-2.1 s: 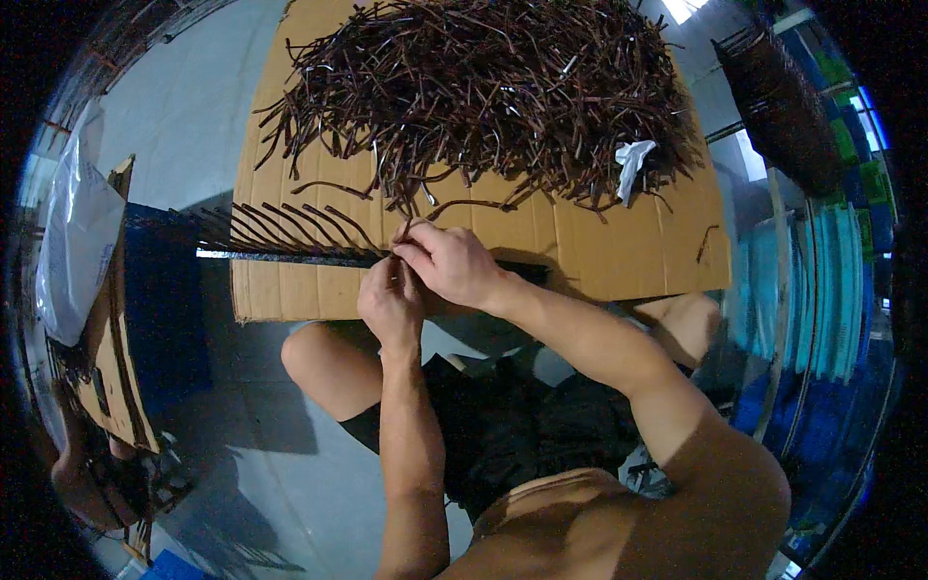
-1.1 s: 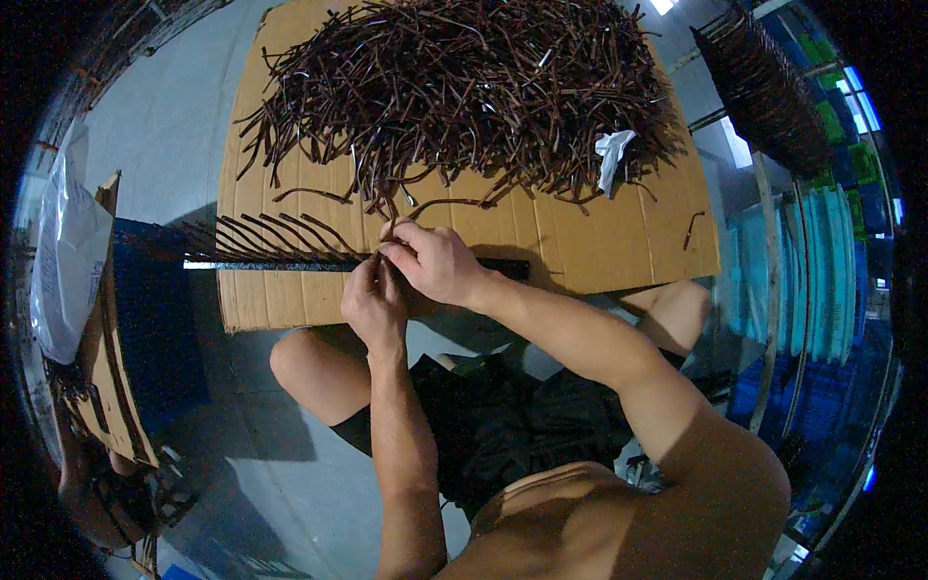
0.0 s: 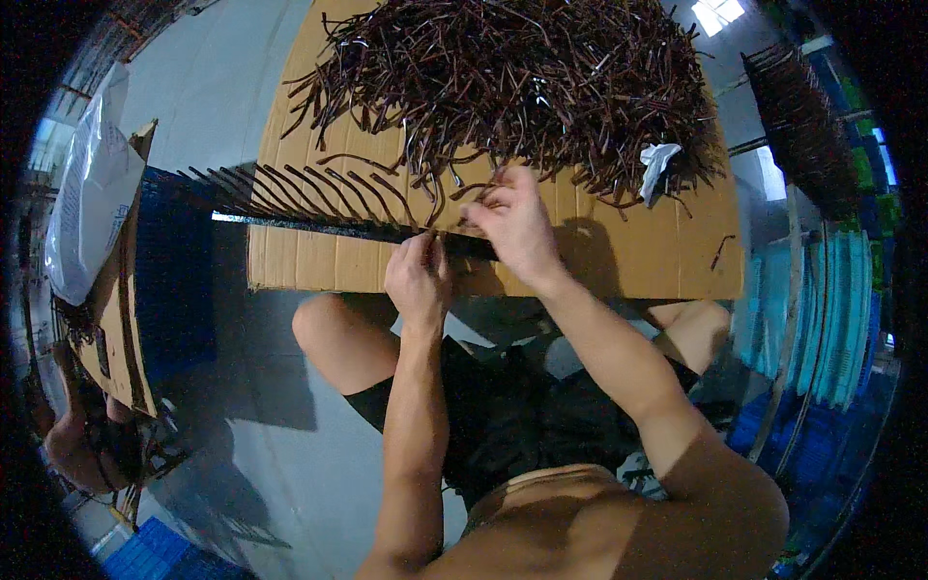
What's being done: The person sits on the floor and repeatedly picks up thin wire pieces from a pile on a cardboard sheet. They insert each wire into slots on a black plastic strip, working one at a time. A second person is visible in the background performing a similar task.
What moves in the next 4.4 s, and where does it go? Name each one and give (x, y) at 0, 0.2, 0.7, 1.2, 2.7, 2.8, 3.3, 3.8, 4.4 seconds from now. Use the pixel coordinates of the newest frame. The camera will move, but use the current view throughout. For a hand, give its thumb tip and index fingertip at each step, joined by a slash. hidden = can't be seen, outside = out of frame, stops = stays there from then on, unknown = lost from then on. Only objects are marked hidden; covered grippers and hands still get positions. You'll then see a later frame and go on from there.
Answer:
black slotted strip: (384, 233) (382, 233) (387, 231) (388, 233) (371, 233) (368, 235) (368, 231) (353, 231) (350, 230)
bent brown wire piece: (394, 196) (394, 195) (392, 192) (397, 197) (356, 200) (362, 194) (358, 193) (331, 199) (334, 194)
bent brown wire piece: (473, 188) (456, 188) (443, 196) (419, 201) (377, 202) (383, 196) (381, 197) (349, 201) (354, 194)
bent brown wire piece: hidden (500, 187) (500, 187) (483, 189) (402, 204) (405, 197) (400, 199) (370, 201) (372, 197)
bent brown wire piece: hidden hidden hidden hidden (462, 160) (457, 162) (467, 190) (394, 205) (398, 198)
left hand: (438, 239)/(431, 236) (439, 241)/(432, 238) (439, 244)/(432, 237) (457, 242)/(445, 240) (445, 244)/(433, 240) (444, 243)/(433, 239) (447, 241)/(438, 240) (422, 245)/(420, 250) (439, 240)/(429, 239)
right hand: (466, 202)/(490, 178) (443, 218)/(445, 203) (437, 227)/(442, 215) (510, 206)/(505, 187) (462, 144)/(476, 149) (458, 166)/(469, 169) (450, 211)/(453, 210) (469, 145)/(465, 137) (502, 186)/(506, 184)

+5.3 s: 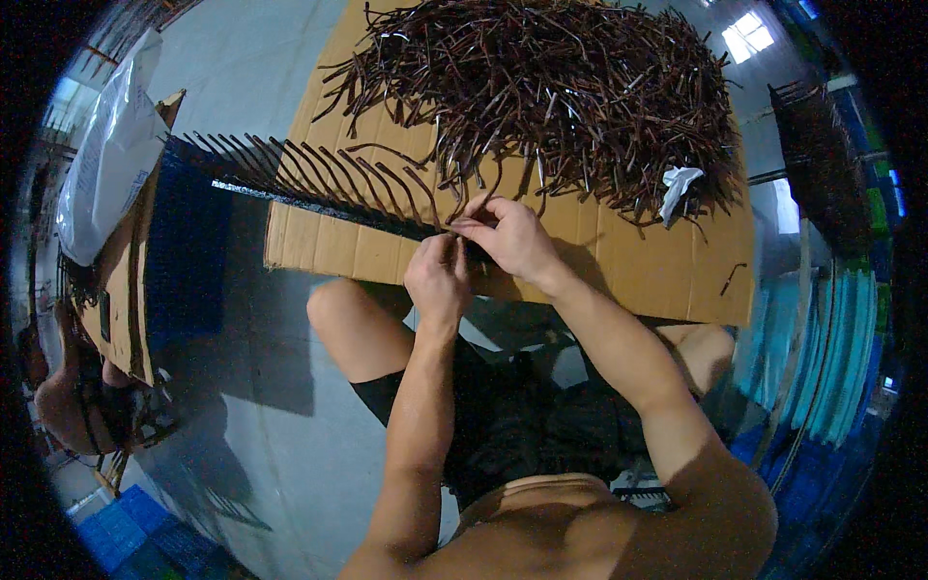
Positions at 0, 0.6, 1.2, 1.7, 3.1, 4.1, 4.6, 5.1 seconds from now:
bent brown wire piece: (403, 187) (396, 193) (404, 188) (387, 189) (368, 185) hidden hidden hidden
bent brown wire piece: (425, 193) (418, 197) (427, 191) (410, 191) (388, 188) (388, 184) hidden hidden
bent brown wire piece: (492, 190) (449, 196) (478, 199) (437, 197) (414, 189) (415, 188) (402, 191) (403, 189)
bent brown wire piece: hidden hidden (524, 188) (516, 190) (441, 194) (442, 194) (430, 197) (429, 195)
bent brown wire piece: hidden hidden hidden hidden (501, 196) (493, 195) (449, 205) (449, 203)
left hand: (459, 239)/(451, 239) (457, 243)/(451, 240) (459, 241)/(452, 237) (466, 245)/(456, 240) (466, 244)/(454, 238) (466, 244)/(457, 243) (471, 250)/(463, 247) (476, 249)/(464, 245)
right hand: (463, 224)/(466, 220) (448, 232)/(458, 227) (456, 227)/(464, 224) (511, 185)/(525, 179) (529, 202)/(527, 194) (467, 229)/(471, 224) (514, 177)/(514, 172) (523, 211)/(511, 202)

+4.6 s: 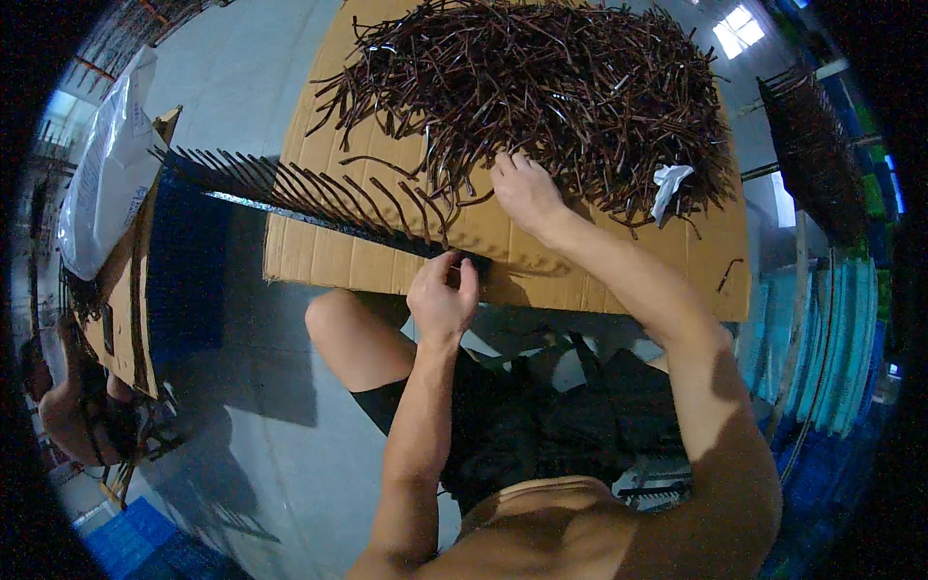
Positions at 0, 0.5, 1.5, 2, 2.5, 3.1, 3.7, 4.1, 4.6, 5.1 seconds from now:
black slotted strip: (345, 226) (344, 227) (340, 225) (337, 222) (337, 225) (336, 224) (331, 223) (330, 222) (342, 216) (684, 249)
bent brown wire piece: (418, 206) (417, 204) (415, 203) (394, 201) (395, 199) (395, 198) (377, 194) (385, 196) hidden hidden
bent brown wire piece: (438, 213) (438, 211) (436, 210) (413, 206) (414, 206) (414, 204) (403, 197) (405, 200) hidden hidden
bent brown wire piece: hidden (530, 254) (494, 206) (435, 210) (440, 213) (439, 209) (423, 205) (427, 206) hidden hidden
bent brown wire piece: hidden hidden hidden (505, 174) (494, 187) (483, 204) (462, 216) (455, 216) hidden hidden
left hand: (461, 256)/(454, 254) (466, 255)/(455, 252) (464, 256)/(455, 256) (449, 251)/(445, 258) (466, 255)/(458, 254) (465, 255)/(458, 254) (467, 255)/(459, 253) (459, 256)/(451, 258) (522, 250)/(508, 256) (457, 251)/(433, 233)
right hand: (502, 183)/(502, 177) (512, 215)/(500, 207) (470, 246)/(472, 237) (521, 157)/(510, 150) (485, 211)/(486, 207) (469, 238)/(473, 235) (470, 246)/(467, 229) (469, 161)/(458, 153) (484, 248)/(471, 229) (744, 271)/(737, 255)

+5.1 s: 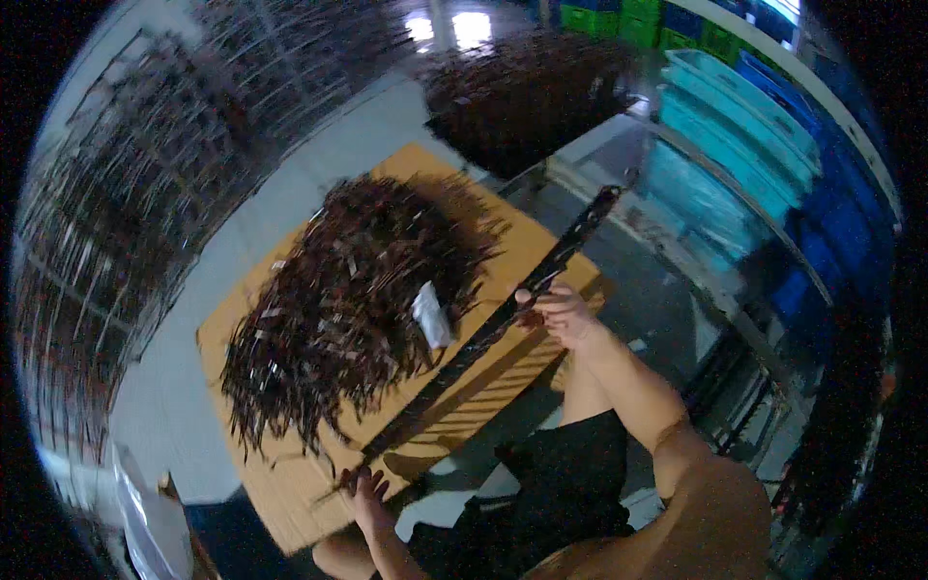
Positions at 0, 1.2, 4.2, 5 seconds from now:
black slotted strip: hidden hidden (382, 377) (360, 442)
left hand: (359, 471)/(347, 466) (523, 415)/(517, 420) unknown
right hand: (540, 291)/(522, 288) (651, 149)/(655, 157) (460, 346)/(461, 336) (378, 424)/(387, 410)

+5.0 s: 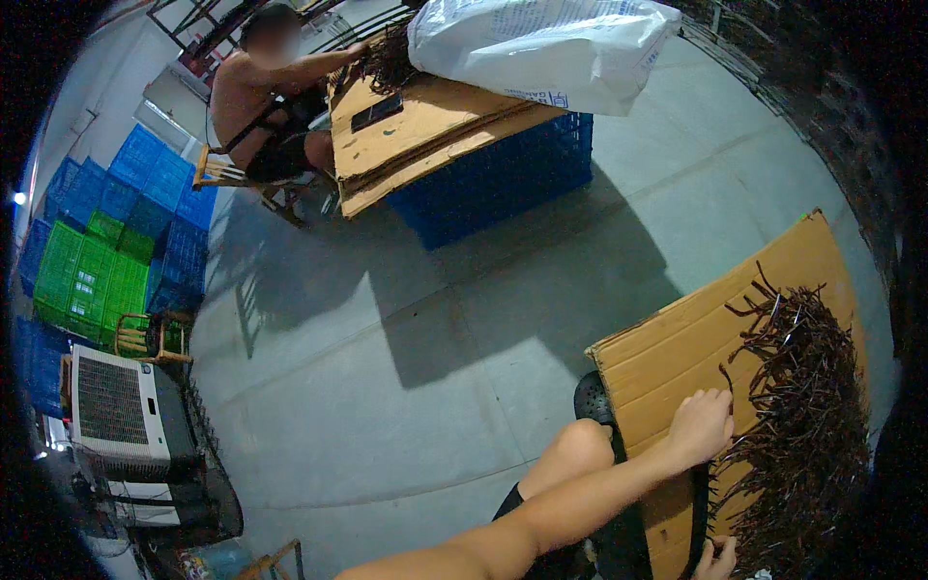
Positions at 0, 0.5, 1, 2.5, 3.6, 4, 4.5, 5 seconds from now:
black slotted strip: (700, 515) (701, 517) (698, 512) (675, 526) (667, 532) (676, 531) (676, 539) (680, 543)
bent brown wire piece: hidden hidden hidden hidden (707, 489) (721, 482) (733, 484) (723, 410)
left hand: (725, 416)/(721, 404) (728, 421)/(722, 404) (729, 416)/(720, 407) (685, 411)/(671, 418) (654, 414)/(654, 400) (665, 416)/(662, 405) (663, 423)/(657, 415) (666, 423)/(659, 420)
right hand: (709, 545)/(714, 544) (705, 544)/(710, 547) (705, 545)/(708, 546) (677, 547)/(686, 547) (734, 479)/(736, 469) (721, 483)/(729, 484) (718, 486)/(717, 483) (688, 421)/(690, 417)

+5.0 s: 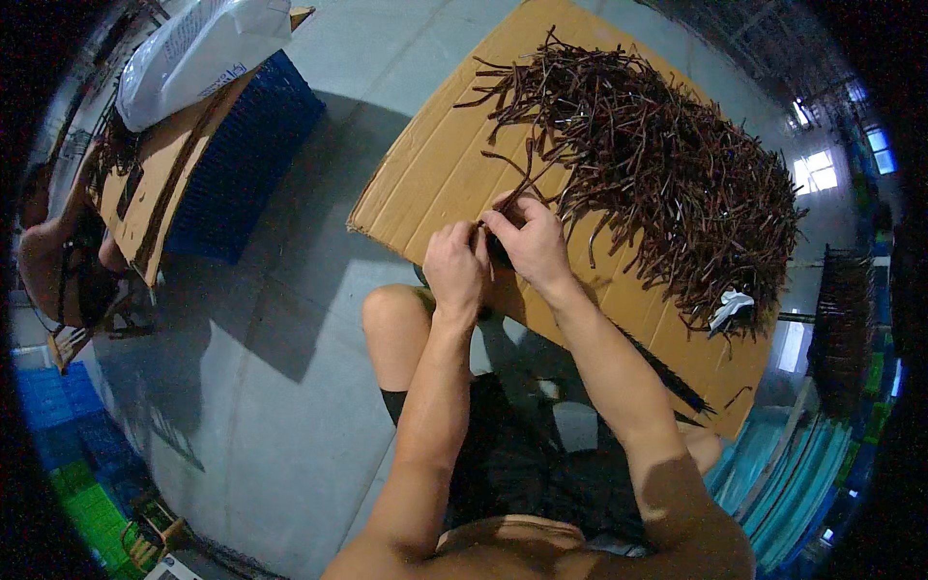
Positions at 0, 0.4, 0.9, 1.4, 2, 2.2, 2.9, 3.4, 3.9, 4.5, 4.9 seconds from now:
black slotted strip: (597, 319) (573, 329) (608, 315) (619, 328) (583, 311) (581, 309) (590, 311) (610, 323) (618, 327) (597, 313) (604, 317)
bent brown wire piece: (522, 181) (550, 200) (528, 178) (504, 179) (473, 179) (473, 179) (459, 174) (495, 182) (529, 191) (490, 173) (481, 176)
bent brown wire piece: hidden hidden (562, 184) (529, 185) (487, 187) (486, 188) (475, 181) (510, 191) (543, 202) (505, 181) (496, 183)
bent brown wire piece: hidden hidden hidden hidden (524, 174) (539, 193) (491, 191) (525, 201) (557, 211) (521, 191) (512, 193)
bent brown wire piece: hidden hidden hidden hidden hidden hidden hidden hidden hidden (574, 245) (545, 223)
left hand: (480, 229)/(473, 232) (496, 232)/(488, 232) (520, 229)/(510, 229) (510, 242)/(508, 236) (495, 238)/(486, 233) (495, 241)/(485, 236) (489, 236)/(484, 241) (540, 247)/(532, 244) (548, 247)/(537, 244) (525, 250)/(517, 244) (525, 248)/(518, 247)
right hand: (490, 210)/(496, 208) (509, 217)/(511, 212) (539, 210)/(537, 200) (524, 220)/(518, 213) (532, 192)/(537, 178) (512, 212)/(512, 210) (536, 216)/(530, 204) (569, 218)/(577, 206) (589, 244)/(592, 249) (585, 222)/(583, 213) (549, 228)/(550, 224)

